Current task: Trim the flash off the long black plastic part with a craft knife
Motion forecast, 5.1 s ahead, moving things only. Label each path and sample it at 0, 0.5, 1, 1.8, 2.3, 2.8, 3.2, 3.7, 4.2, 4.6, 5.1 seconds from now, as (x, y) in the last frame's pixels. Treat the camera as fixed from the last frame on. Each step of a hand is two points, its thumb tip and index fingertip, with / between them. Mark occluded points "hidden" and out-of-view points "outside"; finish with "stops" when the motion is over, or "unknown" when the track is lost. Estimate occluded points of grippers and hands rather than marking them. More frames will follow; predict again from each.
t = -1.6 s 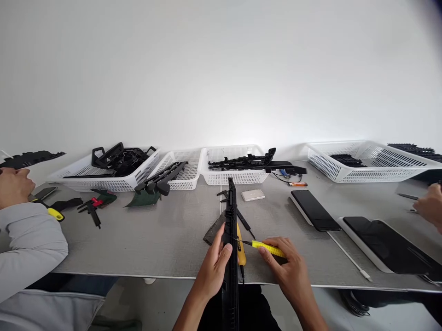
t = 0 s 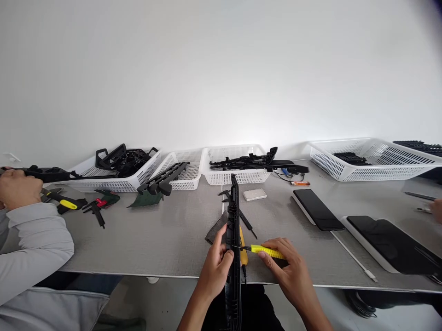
long black plastic part: (233, 243) (229, 243) (227, 243) (229, 243) (230, 243) (237, 244) (238, 244) (244, 245) (242, 243) (231, 241) (233, 247)
yellow and black craft knife: (264, 251) (266, 251) (263, 259) (268, 249) (270, 247) (272, 245) (272, 246) (278, 242) (271, 246) (264, 254) (264, 246)
left hand: (231, 245)/(225, 225) (224, 241)/(221, 223) (219, 239)/(218, 224) (223, 239)/(223, 225) (223, 241)/(224, 225) (234, 247)/(235, 232) (238, 251)/(240, 238) (239, 258)/(246, 245) (240, 255)/(245, 243) (226, 241)/(225, 228) (233, 245)/(225, 223)
right hand: (259, 249)/(260, 250) (259, 250)/(260, 251) (256, 256)/(258, 257) (261, 248)/(263, 252) (264, 245)/(264, 248) (269, 243)/(266, 244) (270, 244)/(268, 245) (280, 243)/(273, 241) (273, 245)/(268, 245) (263, 254)/(261, 254) (263, 248)/(259, 248)

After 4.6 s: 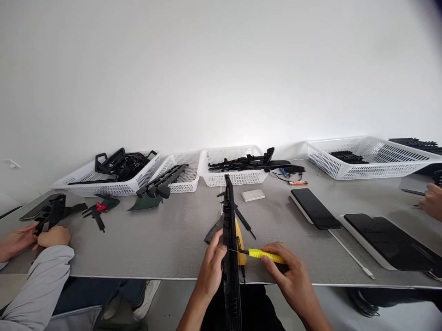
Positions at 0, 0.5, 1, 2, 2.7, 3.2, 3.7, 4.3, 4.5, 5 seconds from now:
long black plastic part: (231, 243) (232, 249) (233, 247) (229, 235) (229, 234) (231, 234) (232, 235) (233, 237) (233, 233) (233, 223)
left hand: (225, 242)/(224, 229) (231, 246)/(224, 225) (231, 248)/(226, 227) (226, 236)/(225, 227) (228, 240)/(230, 230) (231, 243)/(234, 230) (232, 243)/(233, 232) (237, 247)/(237, 235) (234, 247)/(234, 231) (231, 249)/(228, 225)

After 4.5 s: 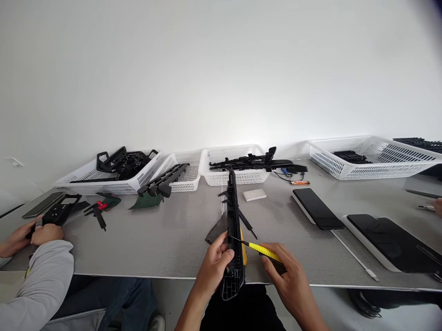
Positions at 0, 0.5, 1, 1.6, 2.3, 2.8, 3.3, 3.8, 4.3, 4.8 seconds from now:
long black plastic part: (234, 233) (234, 223) (229, 219) (227, 212) (228, 212) stops
yellow and black craft knife: (262, 251) (263, 250) (264, 250) (263, 254) (262, 259) (263, 256) (262, 263) (263, 261) (260, 273) (260, 266)
left hand: (235, 247)/(235, 230) (232, 249)/(229, 224) (228, 250)/(226, 223) (229, 246)/(222, 222) (229, 244)/(223, 223) (228, 242)/(223, 223) (226, 238)/(225, 223) stops
right hand: (262, 254)/(257, 250) (264, 254)/(259, 251) (264, 254)/(260, 251) (264, 258)/(261, 255) (263, 264)/(261, 264) (265, 262)/(262, 261) (263, 266)/(261, 264) (267, 267)/(263, 267) (262, 274)/(258, 273) (262, 267)/(257, 264)

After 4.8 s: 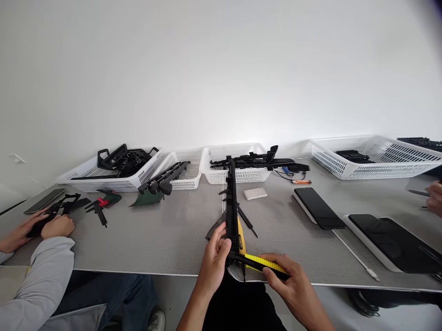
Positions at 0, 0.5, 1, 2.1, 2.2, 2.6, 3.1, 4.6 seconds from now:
yellow and black craft knife: (260, 264) (262, 261) (262, 262) (265, 262) (265, 263) (263, 261) (266, 259) (263, 255)

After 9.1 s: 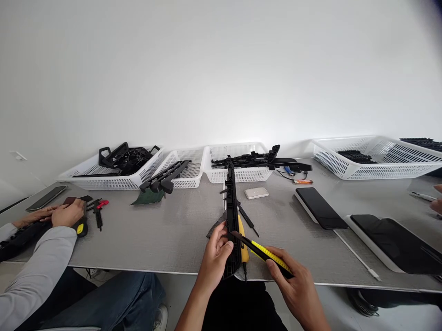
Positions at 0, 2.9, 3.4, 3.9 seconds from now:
long black plastic part: (232, 217) hidden hidden (224, 210)
yellow and black craft knife: (264, 251) hidden hidden (280, 256)

